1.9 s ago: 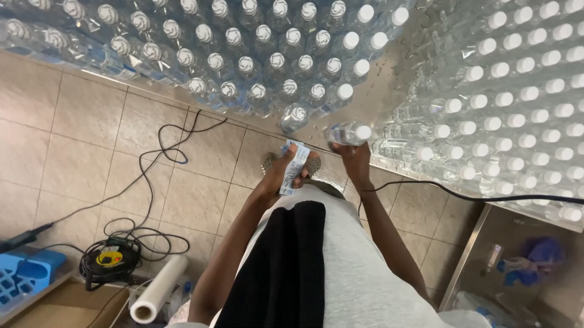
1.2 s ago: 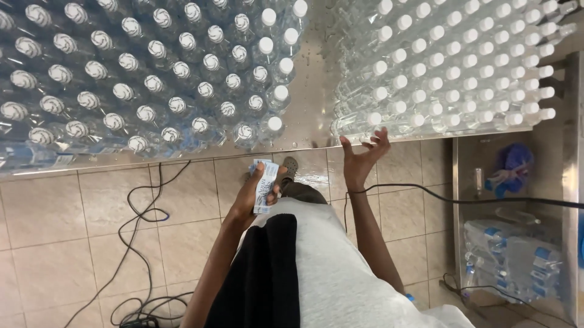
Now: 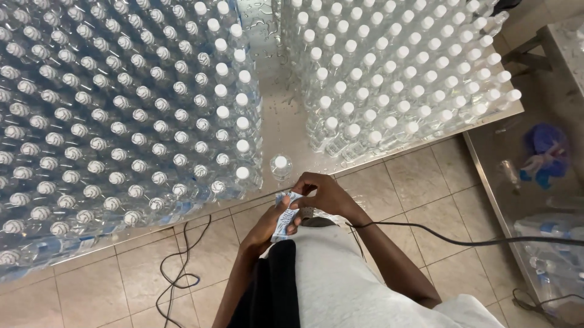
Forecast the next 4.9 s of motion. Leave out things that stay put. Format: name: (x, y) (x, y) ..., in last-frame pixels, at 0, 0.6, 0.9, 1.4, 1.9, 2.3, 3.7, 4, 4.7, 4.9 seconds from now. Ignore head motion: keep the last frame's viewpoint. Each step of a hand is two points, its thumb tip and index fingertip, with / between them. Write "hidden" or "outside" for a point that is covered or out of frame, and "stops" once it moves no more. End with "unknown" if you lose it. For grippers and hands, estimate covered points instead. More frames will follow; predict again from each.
stack of blue and white labels: (285, 217) (273, 212) (265, 217) (262, 221) (261, 227) (254, 229) hidden hidden (215, 214) (224, 206)
clear white-capped water bottle: (281, 166) (281, 166) (281, 166) (281, 166) (283, 167) (283, 167) outside outside stops
clear white-capped water bottle: hidden hidden hidden hidden hidden hidden hidden hidden (253, 15) (269, 74)
blue and white label sleeve: (293, 200) (299, 184) (281, 166) (282, 160) (283, 169) (282, 170) outside hidden hidden hidden
left hand: (288, 193)/(299, 211) (268, 193)/(291, 205) (257, 198)/(284, 201) (255, 203)/(280, 205) (252, 208)/(278, 207) (244, 212)/(271, 209) unknown
right hand: (292, 207)/(296, 193) (303, 177)/(302, 167) (284, 159)/(283, 152) (283, 176)/(285, 154) (277, 180)/(287, 150) (276, 185)/(294, 160) outside outside (256, 10)/(253, 8) (277, 68)/(267, 61)

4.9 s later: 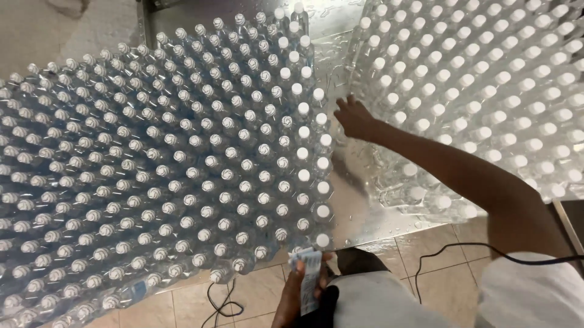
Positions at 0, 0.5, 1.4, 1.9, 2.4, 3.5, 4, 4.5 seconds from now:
stack of blue and white labels: (308, 278) (342, 258) (336, 246) (334, 246) (333, 250) (299, 274) (292, 282) (292, 285)
clear white-capped water bottle: (340, 128) (371, 184) (371, 184) (371, 184) (366, 184) (335, 70) hidden hidden
blue and white label sleeve: hidden hidden (376, 180) (374, 179) (361, 186) (334, 78) hidden hidden
left hand: (299, 261)/(333, 257) (334, 231)/(369, 244) (331, 224)/(356, 226) (325, 224)/(353, 225) (324, 229)/(352, 229) (285, 259)/(313, 250) (274, 267)/(302, 255) (275, 270)/(304, 256)
right hand: (349, 122)/(339, 115) (354, 220)/(354, 205) (387, 179)/(389, 172) (367, 194)/(387, 178) (354, 197)/(372, 178) (327, 86)/(347, 66) unknown

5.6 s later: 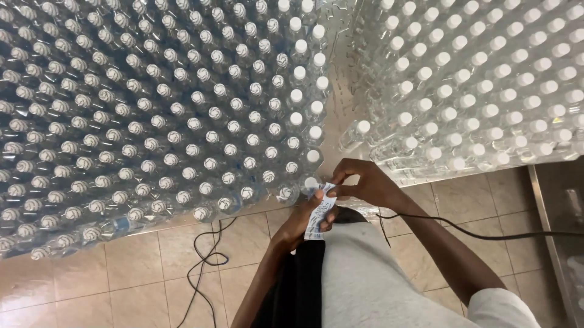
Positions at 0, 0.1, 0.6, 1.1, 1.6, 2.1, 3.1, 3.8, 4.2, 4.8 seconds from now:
stack of blue and white labels: (318, 213) (322, 212) (318, 198) (312, 201) (312, 199) (308, 199) (275, 205) (279, 205) (312, 190) (324, 196)
clear white-capped water bottle: (354, 136) (354, 136) (354, 136) (354, 136) (354, 134) (353, 133) (309, 3) outside hidden hidden
clear white-capped water bottle: hidden hidden hidden hidden hidden hidden hidden hidden (349, 88) (356, 123)
blue and white label sleeve: (324, 200) (329, 198) (362, 127) (360, 125) (352, 135) (348, 136) (312, 17) hidden hidden hidden
left hand: (318, 187)/(339, 194) (324, 186)/(347, 188) (315, 173)/(341, 182) (308, 177)/(334, 186) (305, 178)/(333, 183) (300, 177)/(331, 182) (261, 188)/(292, 183) (264, 187)/(295, 183) (303, 167)/(336, 171) (324, 169)/(340, 185)
right hand: (333, 195)/(335, 184) (339, 187)/(342, 179) (377, 124)/(378, 117) (361, 145)/(374, 128) (345, 143)/(363, 126) (340, 144)/(352, 138) (321, 25)/(321, 1) (350, 4)/outside (352, 94)/(348, 87) (331, 176)/(334, 166)

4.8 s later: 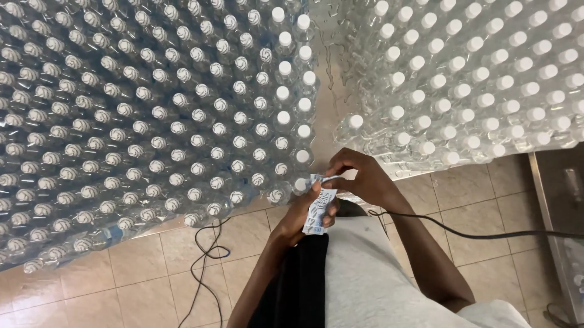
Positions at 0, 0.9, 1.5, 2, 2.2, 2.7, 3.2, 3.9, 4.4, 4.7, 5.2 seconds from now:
stack of blue and white labels: (318, 207) (310, 197) (311, 196) (306, 201) (305, 202) (299, 207) (271, 218) (274, 219) (303, 209) (310, 208) (310, 210)
clear white-capped water bottle: (349, 128) (349, 128) (349, 128) (347, 130) (347, 129) (344, 100) (312, 10) (311, 3) stops
clear white-capped water bottle: hidden hidden hidden hidden hidden hidden hidden hidden (345, 95) (343, 141) (341, 144)
blue and white label sleeve: (323, 196) (352, 126) (355, 122) (347, 132) (346, 132) (343, 106) (314, 28) hidden hidden hidden hidden
left hand: (318, 179)/(335, 194) (302, 173)/(333, 175) (304, 173)/(333, 176) (299, 178)/(326, 189) (297, 181)/(325, 186) (289, 185)/(319, 185) (257, 200)/(287, 190) (258, 202)/(290, 191) (292, 187)/(326, 188) (306, 181)/(335, 198) (310, 185)/(327, 203)
right hand: (325, 187)/(327, 176) (370, 128)/(368, 123) (344, 136)/(375, 116) (337, 141)/(361, 121) (333, 140)/(356, 124) (332, 113)/(358, 100) (317, 32)/(317, 7) (357, 10)/outside (342, 108)/(342, 87) (334, 154)/(339, 130) (324, 183)/(328, 172)

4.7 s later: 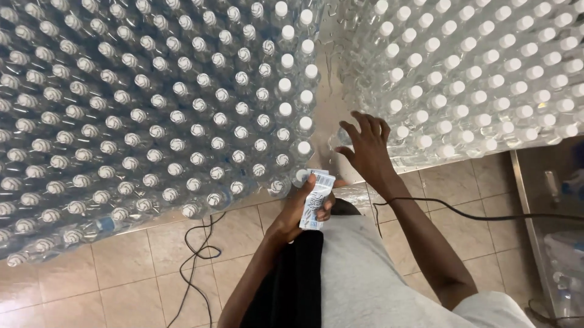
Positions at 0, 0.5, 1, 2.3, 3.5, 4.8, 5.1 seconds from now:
stack of blue and white labels: (316, 200) (316, 201) (308, 196) (299, 204) (281, 210) (324, 229) (336, 224)
clear white-capped water bottle: (346, 136) (345, 138) (345, 138) (341, 114) (319, 45) hidden hidden
blue and white label sleeve: hidden (323, 188) (349, 133) (336, 119) (317, 59) hidden hidden
blue and white label sleeve: hidden hidden hidden hidden hidden (332, 220) (343, 212)
left hand: (312, 172)/(340, 190) (316, 176)/(333, 194) (302, 172)/(331, 176) (290, 183)/(318, 183) (270, 191)/(300, 184) (328, 203)/(348, 214) (340, 198)/(360, 209)
right hand: (337, 148)/(342, 125) (329, 175)/(333, 165) (363, 135)/(366, 129) (334, 114)/(342, 119) (362, 25)/outside (336, 211)/(337, 200) (344, 209)/(344, 195)

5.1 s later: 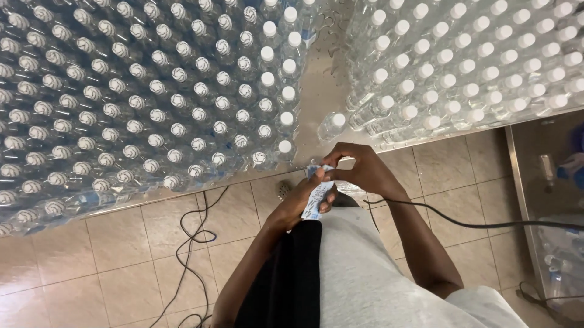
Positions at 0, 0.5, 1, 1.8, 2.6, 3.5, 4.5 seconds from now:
stack of blue and white labels: (317, 194) (305, 178) (304, 177) (294, 181) (271, 194) (286, 185) (315, 180)
clear white-capped water bottle: (331, 128) (331, 128) (331, 128) (334, 127) (310, 37) stops
blue and white label sleeve: (322, 180) (341, 122) (339, 115) (327, 130) (310, 49) (308, 54) (308, 54)
left hand: (320, 168)/(342, 180) (296, 154)/(325, 157) (294, 155)/(320, 157) (283, 162)/(310, 161) (255, 176)/(285, 169) (276, 161)/(308, 164) (315, 153)/(337, 169)
right hand: (325, 179)/(324, 165) (349, 117)/(353, 111) (333, 136)/(347, 111) (319, 143)/(334, 126) (308, 76)/(324, 47) (335, 123)/(342, 110) (331, 147)/(330, 138)

